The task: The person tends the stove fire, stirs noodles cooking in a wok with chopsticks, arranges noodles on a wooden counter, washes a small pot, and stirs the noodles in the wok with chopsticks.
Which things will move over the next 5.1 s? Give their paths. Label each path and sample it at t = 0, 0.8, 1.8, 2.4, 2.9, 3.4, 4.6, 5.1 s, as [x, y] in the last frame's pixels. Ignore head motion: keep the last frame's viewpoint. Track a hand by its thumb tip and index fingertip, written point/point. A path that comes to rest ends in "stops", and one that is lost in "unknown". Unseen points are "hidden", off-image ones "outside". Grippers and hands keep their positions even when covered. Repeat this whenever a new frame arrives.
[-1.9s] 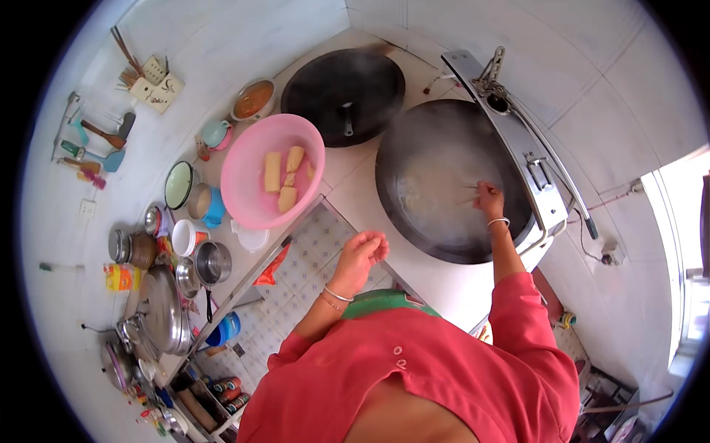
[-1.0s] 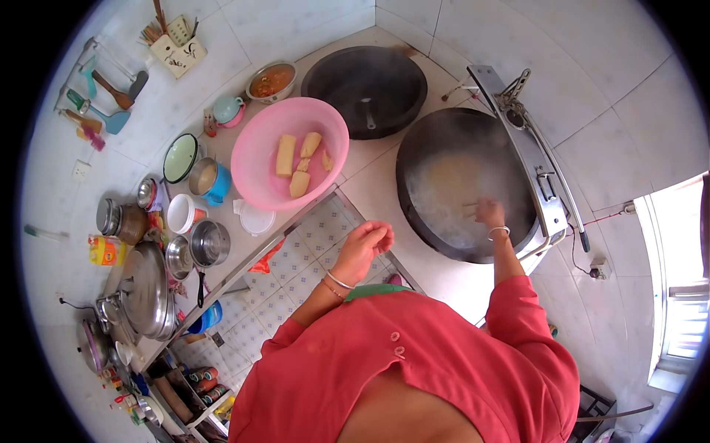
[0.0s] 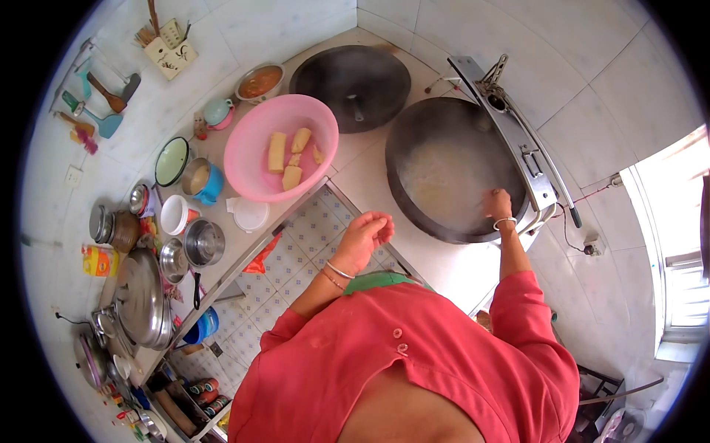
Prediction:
pair of wooden chopsticks: [484, 203] [487, 192] [488, 211] [489, 212] [489, 215] [482, 215] [474, 214] [474, 213]
left hand: [383, 220]/[388, 219] [387, 208]/[394, 209] [404, 197]/[412, 201] unknown
right hand: [486, 191]/[486, 198] [508, 188]/[499, 189] [513, 224]/[504, 216] [517, 225]/[508, 218] [516, 228]/[506, 221] [510, 226]/[500, 219] [500, 223]/[490, 217] [500, 222]/[489, 216]

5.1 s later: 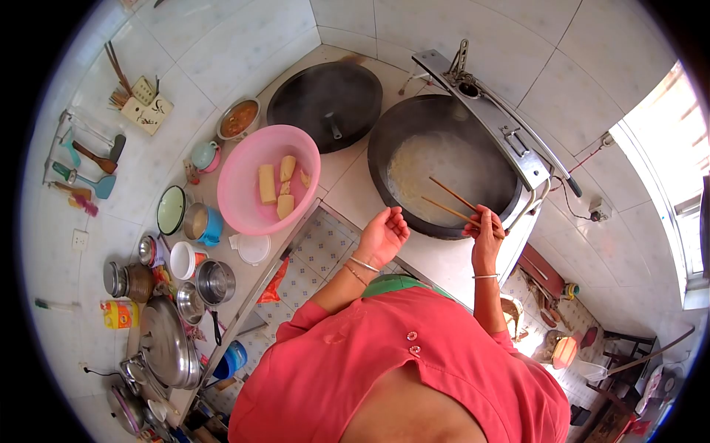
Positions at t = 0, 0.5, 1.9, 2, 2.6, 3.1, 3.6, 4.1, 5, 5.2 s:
pair of wooden chopsticks: [463, 208] [465, 207] [479, 202] [484, 204] [492, 202] [499, 199] [499, 197] [496, 195] [486, 198] [486, 199]
left hand: [389, 209]/[396, 211] [390, 208]/[397, 210] [394, 206]/[402, 208] [397, 206]/[406, 208] stops
right hand: [490, 211]/[479, 207] [491, 210]/[481, 206] [513, 209]/[500, 206] [519, 210]/[506, 207] [526, 211]/[516, 208] [535, 211]/[524, 207] [534, 210]/[523, 206] [532, 208]/[521, 205] [523, 209]/[513, 206] [523, 211]/[513, 207]

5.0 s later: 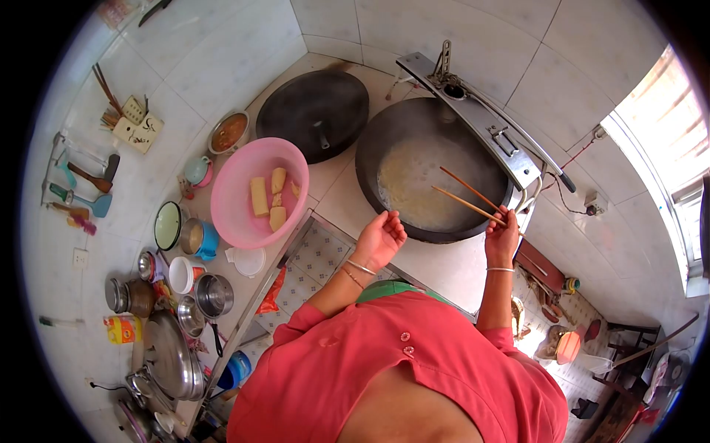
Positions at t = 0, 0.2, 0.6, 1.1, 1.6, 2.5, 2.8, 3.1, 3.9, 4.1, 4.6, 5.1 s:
pair of wooden chopsticks: [475, 202] [475, 202] [478, 200] [479, 200] [483, 193] [500, 170] [500, 168] [506, 161] [452, 177] [432, 180] [432, 154] [456, 178]
right hand: [513, 211]/[502, 208] [513, 212]/[502, 209] [517, 211]/[506, 208] [517, 211]/[506, 207] [520, 205]/[510, 201] [534, 180]/[529, 181] [534, 177]/[530, 178] [540, 172]/[537, 173] [474, 168]/[465, 170] [442, 167]/[437, 171] [435, 137]/[433, 145] [456, 167]/[456, 174]

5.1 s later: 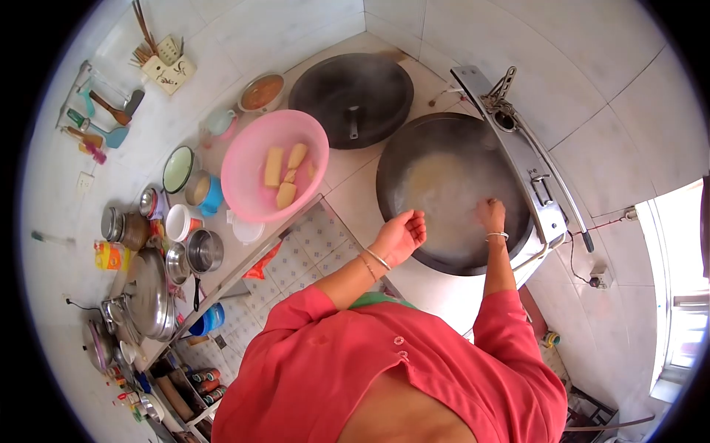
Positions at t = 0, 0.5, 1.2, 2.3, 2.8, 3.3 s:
pair of wooden chopsticks: [476, 210] [443, 201] [450, 237] [460, 239] stops
left hand: [411, 211]/[419, 215] [401, 208]/[409, 211] [383, 227]/[391, 232] stops
right hand: [479, 199]/[477, 207] [460, 191]/[456, 197] [478, 242]/[471, 239] [488, 244]/[481, 240] stops

